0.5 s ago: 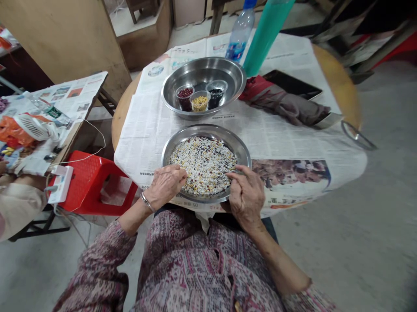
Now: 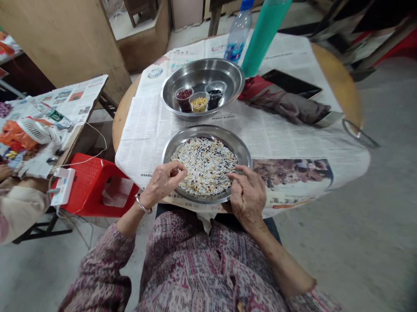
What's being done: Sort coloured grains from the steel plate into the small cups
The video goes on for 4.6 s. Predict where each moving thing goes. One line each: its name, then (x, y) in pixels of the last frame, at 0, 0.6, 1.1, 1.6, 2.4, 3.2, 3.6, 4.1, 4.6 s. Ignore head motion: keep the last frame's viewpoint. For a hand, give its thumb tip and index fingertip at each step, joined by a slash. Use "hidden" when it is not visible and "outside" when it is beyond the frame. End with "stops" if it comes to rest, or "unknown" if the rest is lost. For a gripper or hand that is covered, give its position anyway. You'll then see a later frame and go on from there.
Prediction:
left hand: (185, 172)/(184, 176) (178, 172)/(178, 174) (181, 173)/(180, 176) (181, 175)/(180, 175) (173, 163)/(179, 165) (182, 179)/(180, 182) (182, 173)/(182, 176) (182, 175)/(185, 177) (183, 178)/(183, 179)

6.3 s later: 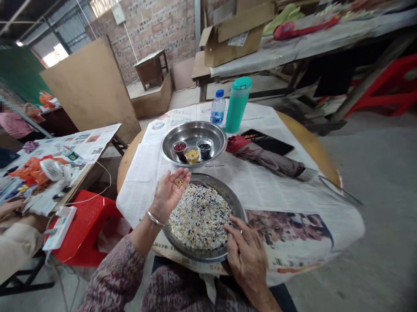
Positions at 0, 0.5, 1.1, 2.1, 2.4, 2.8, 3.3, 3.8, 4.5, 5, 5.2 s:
handful of yellow grains: (180, 183) (182, 164) hidden hidden hidden hidden hidden hidden hidden hidden hidden
left hand: (172, 170)/(181, 168) (173, 153)/(184, 153) (190, 130)/(204, 140) (171, 184)/(172, 182) (171, 188)/(173, 183) (170, 185)/(171, 191) (167, 184)/(168, 184) stops
right hand: (231, 235)/(223, 226) (232, 236)/(223, 226) (233, 235)/(224, 224) (233, 236)/(224, 227) (232, 236)/(223, 227) (208, 211)/(204, 206) (191, 194)/(190, 191) (191, 193)/(190, 194) (200, 193)/(204, 195) (200, 193)/(198, 193) (196, 188)/(198, 190)

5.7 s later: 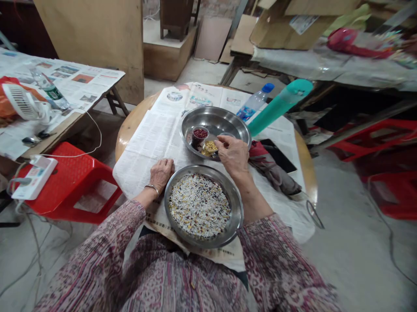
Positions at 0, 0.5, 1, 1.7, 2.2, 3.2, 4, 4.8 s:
right hand: (217, 140)/(215, 139) (203, 185)/(199, 184) (195, 186)/(190, 184) (200, 187)/(197, 184) (189, 203)/(187, 204) (200, 197)/(198, 197) (187, 204)/(181, 201) (188, 203)/(185, 206)

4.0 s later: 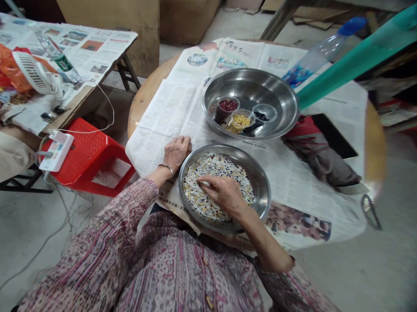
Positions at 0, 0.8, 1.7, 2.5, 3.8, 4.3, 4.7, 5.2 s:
right hand: (201, 185)/(195, 182) (203, 185)/(199, 187) (201, 185)/(197, 183) (226, 173)/(223, 179) (228, 185)/(225, 184) (209, 194)/(204, 192) (207, 194)/(202, 192) (213, 189)/(215, 191)

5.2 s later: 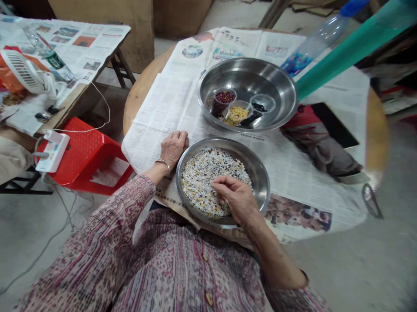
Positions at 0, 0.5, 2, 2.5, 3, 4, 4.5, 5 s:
right hand: (210, 184)/(213, 186) (217, 187)/(217, 184) (205, 207)/(201, 208) (222, 194)/(220, 194) (203, 208)/(201, 205) (222, 193)/(221, 195) (203, 207)/(199, 206) (205, 200)/(206, 204)

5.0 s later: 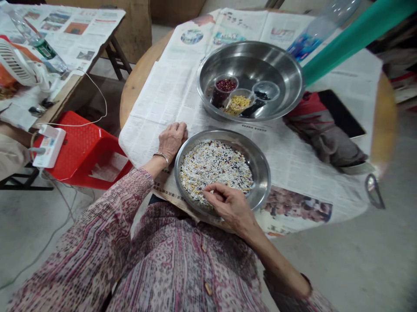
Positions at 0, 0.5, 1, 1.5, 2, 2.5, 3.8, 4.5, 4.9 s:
right hand: (204, 193)/(204, 197) (225, 177)/(226, 187) (202, 187)/(199, 187) (196, 187)/(197, 185) (198, 187)/(196, 188) (214, 175)/(212, 178) (214, 164)/(212, 164) (198, 170)/(193, 166) (197, 171)/(193, 171)

